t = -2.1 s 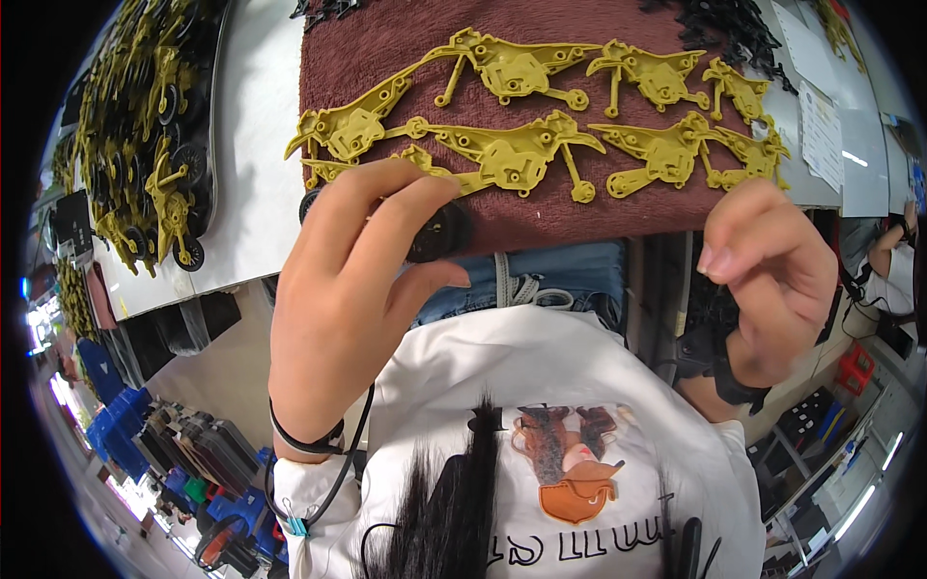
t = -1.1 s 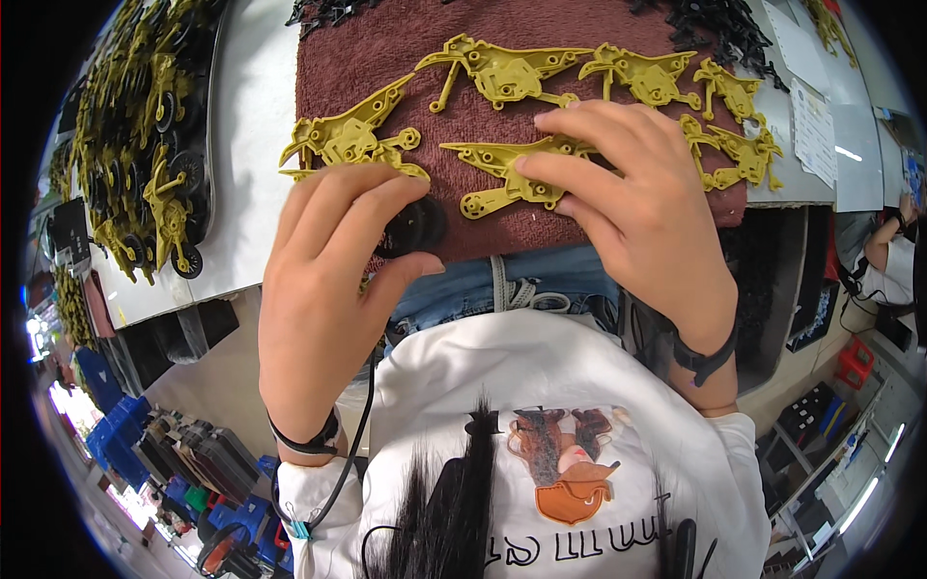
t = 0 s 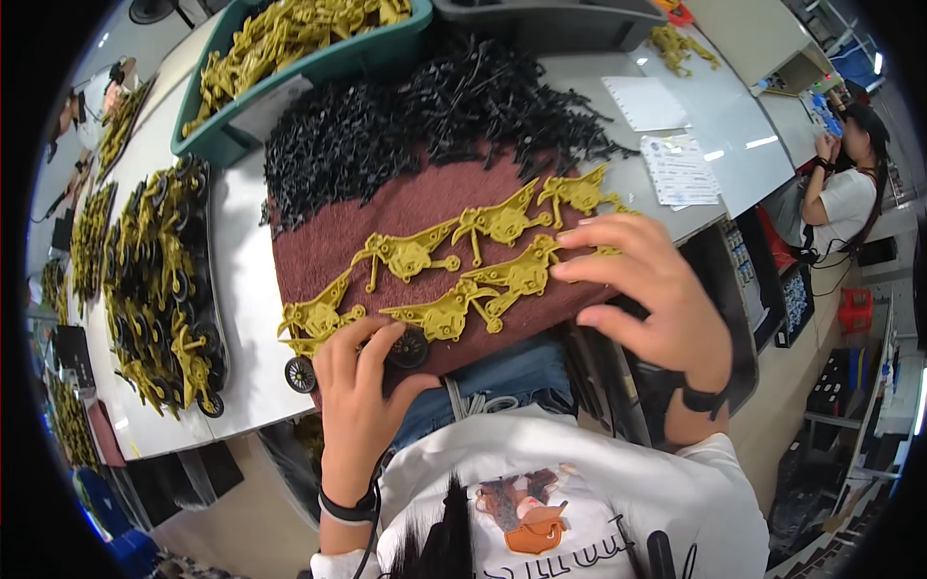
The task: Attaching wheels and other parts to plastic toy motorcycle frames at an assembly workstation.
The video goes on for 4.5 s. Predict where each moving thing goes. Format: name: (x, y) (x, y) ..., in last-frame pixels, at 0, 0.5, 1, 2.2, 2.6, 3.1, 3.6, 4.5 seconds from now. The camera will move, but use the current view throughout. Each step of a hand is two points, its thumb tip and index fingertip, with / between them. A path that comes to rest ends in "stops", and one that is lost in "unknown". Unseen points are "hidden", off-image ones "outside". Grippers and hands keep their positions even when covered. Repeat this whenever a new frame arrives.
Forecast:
left hand: (426, 380)/(392, 330) (217, 360)/(208, 349) (252, 157)/(253, 149) (272, 105)/(279, 103) (278, 100)/(288, 97) (278, 106)/(280, 100) (290, 101)/(293, 92) (395, 37)/(411, 14)
right hand: (595, 313)/(575, 269) (691, 2)/outside (578, 38)/(560, 27) outside outside outside outside (521, 21)/(495, 18)

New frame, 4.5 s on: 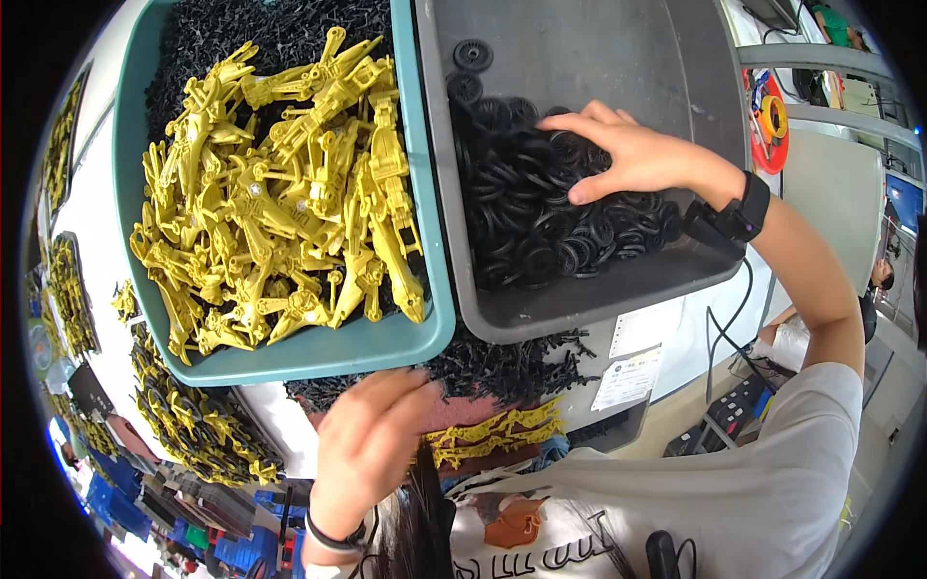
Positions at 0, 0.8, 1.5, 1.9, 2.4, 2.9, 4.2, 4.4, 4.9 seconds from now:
handful of black toy wheels: (558, 166) (501, 202) (505, 210) (547, 225) (607, 165) hidden (706, 401) (708, 403) (670, 331)
blank white paper slip: (646, 327) (646, 327) (646, 327) (646, 327) (646, 327) (646, 327) (651, 275) (654, 301) hidden
left hand: (414, 420)/(429, 390) (467, 381)/(495, 338) (460, 374)/(501, 336) (458, 374)/(503, 336) (400, 446)/(420, 419) (345, 546)/(351, 541) (641, 293)/(634, 254) (644, 330)/(645, 292) (603, 406)/(619, 381)
right hand: (577, 198)/(550, 128) (510, 259)/(490, 151) (539, 227)/(474, 192) (580, 245)/(518, 212) (603, 160)/(574, 91) (684, 140)/(703, 113) (717, 405)/(723, 375) (717, 412)/(731, 376) (665, 338)/(675, 300)

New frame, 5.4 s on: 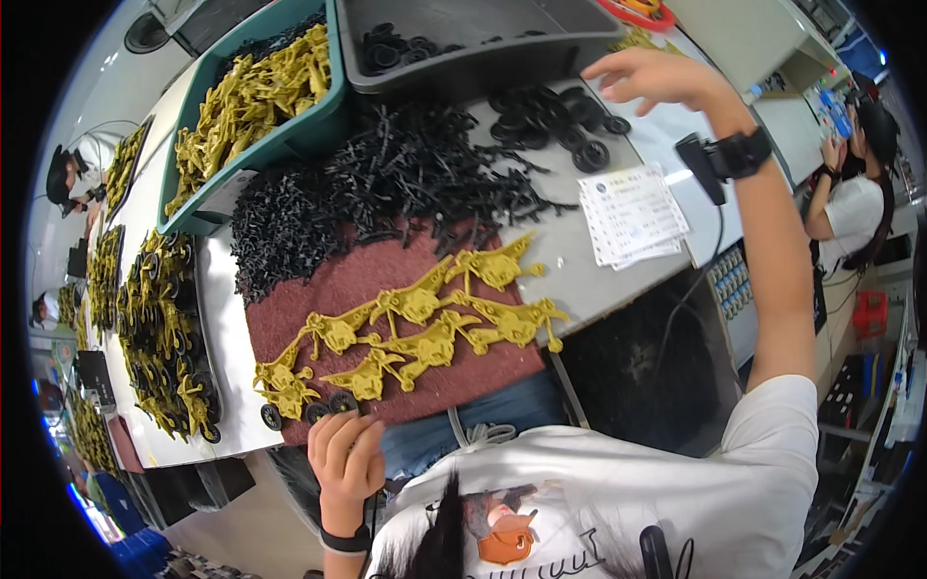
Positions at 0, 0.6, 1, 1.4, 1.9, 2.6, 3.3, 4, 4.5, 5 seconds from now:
handful of black toy wheels: hidden hidden (425, 60) (426, 63) (421, 61) (400, 52) (508, 31) (490, 103) (490, 103) hidden
bunch of black plastic parts: hidden hidden hidden hidden hidden hidden hidden (508, 202) (483, 184) (450, 162)
left hand: (377, 441)/(383, 426) (394, 445)/(390, 418) (393, 436)/(392, 411) (392, 442)/(391, 420) (392, 441)/(393, 421) (390, 442)/(394, 424) (386, 431)/(384, 408) stops
right hand: (600, 96)/(582, 71) (529, 58)/(516, 43) (427, 92)/(419, 65) (480, 82)/(427, 61) (459, 82)/(433, 64) (439, 67)/(414, 65) (563, 40)/(548, 14) (544, 156)/(522, 130) (491, 210)/(464, 143) (454, 176)/(444, 145)

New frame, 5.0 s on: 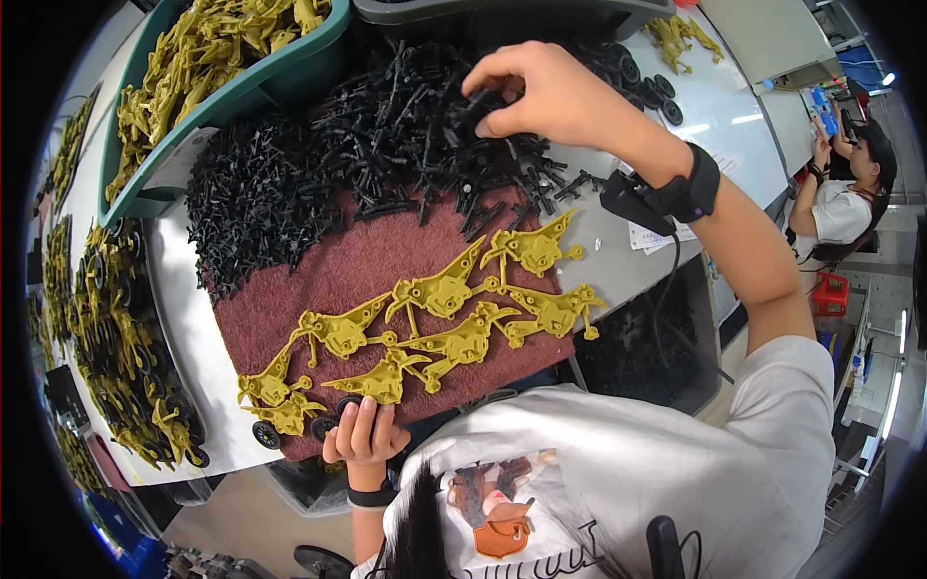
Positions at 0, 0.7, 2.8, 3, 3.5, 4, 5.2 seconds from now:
bunch of black plastic parts: (478, 113) (448, 115) hidden hidden hidden hidden hidden
thin black plastic part: (582, 184) (582, 184) (582, 177) (560, 152) hidden hidden hidden
right hand: (484, 131)/(471, 92) (571, 170)/(530, 109) (594, 182)/(578, 167) (577, 153)/(544, 127) (516, 136)/(500, 119) (550, 199)/(552, 182) (548, 114)/(535, 92)

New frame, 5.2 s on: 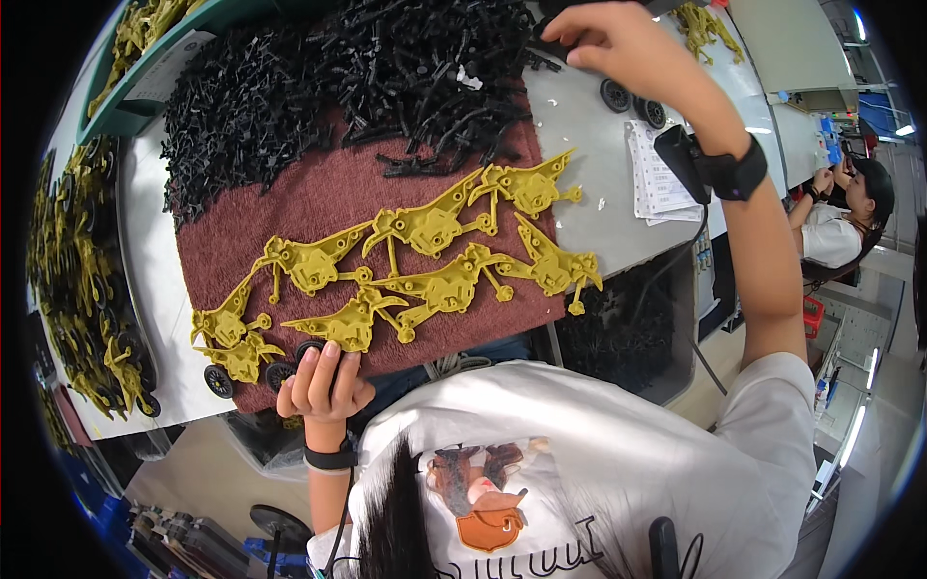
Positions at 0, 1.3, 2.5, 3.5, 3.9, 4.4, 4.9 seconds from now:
small white scrap: (468, 78) (468, 78) (463, 79) (462, 73) outside hidden hidden
right hand: (568, 64)/(556, 42) (580, 65)/(573, 48) (479, 93)/(484, 79) (474, 76)/(478, 68) outside outside outside

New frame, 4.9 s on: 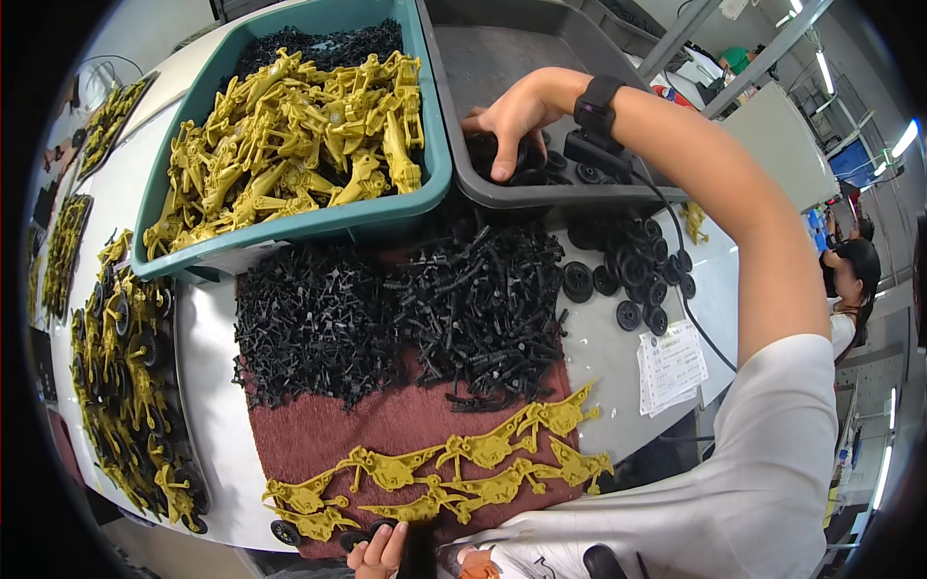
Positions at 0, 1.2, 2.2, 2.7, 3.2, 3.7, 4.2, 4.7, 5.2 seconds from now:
handful of black toy wheels: (507, 156) (523, 134) (619, 264) stops
handful of black toy wheels: hidden hidden hidden hidden hidden (564, 164) (515, 170) (514, 174) (513, 156)
black toy wheel: hidden hidden (596, 423) (603, 403) (617, 316) hidden hidden hidden hidden
right hand: (500, 186)/(453, 132) (541, 158)/(495, 127) (620, 299)/(622, 242) (600, 430)/(612, 410) (643, 336)/(634, 315) (645, 193)/(620, 157) (512, 204)/(483, 160) (500, 204)/(461, 156) (535, 177)/(480, 160)

